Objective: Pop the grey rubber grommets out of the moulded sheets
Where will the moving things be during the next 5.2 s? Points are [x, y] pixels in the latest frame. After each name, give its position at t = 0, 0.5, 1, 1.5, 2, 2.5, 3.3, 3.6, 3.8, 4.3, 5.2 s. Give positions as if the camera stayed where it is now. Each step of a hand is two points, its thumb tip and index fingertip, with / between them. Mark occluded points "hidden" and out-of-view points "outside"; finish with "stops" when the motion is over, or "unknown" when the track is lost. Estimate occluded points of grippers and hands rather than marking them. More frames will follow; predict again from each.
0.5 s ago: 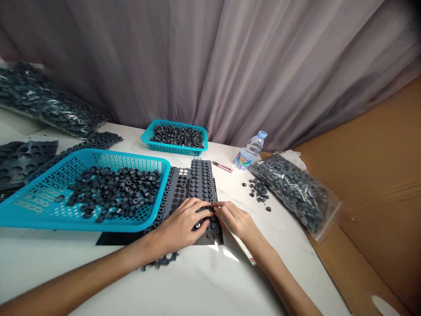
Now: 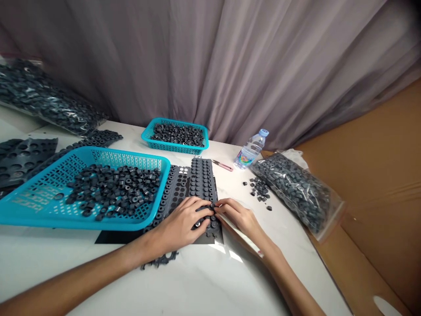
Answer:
white pen-shaped craft tool: [239, 234] [238, 243] [245, 235] [241, 236] [237, 240] [239, 240] [246, 234] [242, 235] stops
left hand: [208, 220]/[216, 215] [208, 221]/[217, 214] [208, 220]/[217, 214] [208, 220]/[216, 215] [208, 220]/[217, 213] [208, 220]/[216, 213] [208, 219]/[216, 213] [208, 216]/[215, 210] [208, 210]/[215, 203] stops
right hand: [220, 213]/[217, 212] [221, 214]/[216, 213] [225, 207]/[222, 205] [221, 214]/[217, 211] [220, 209]/[218, 212] [219, 211]/[215, 204] [225, 208]/[220, 200] [222, 213]/[218, 211] stops

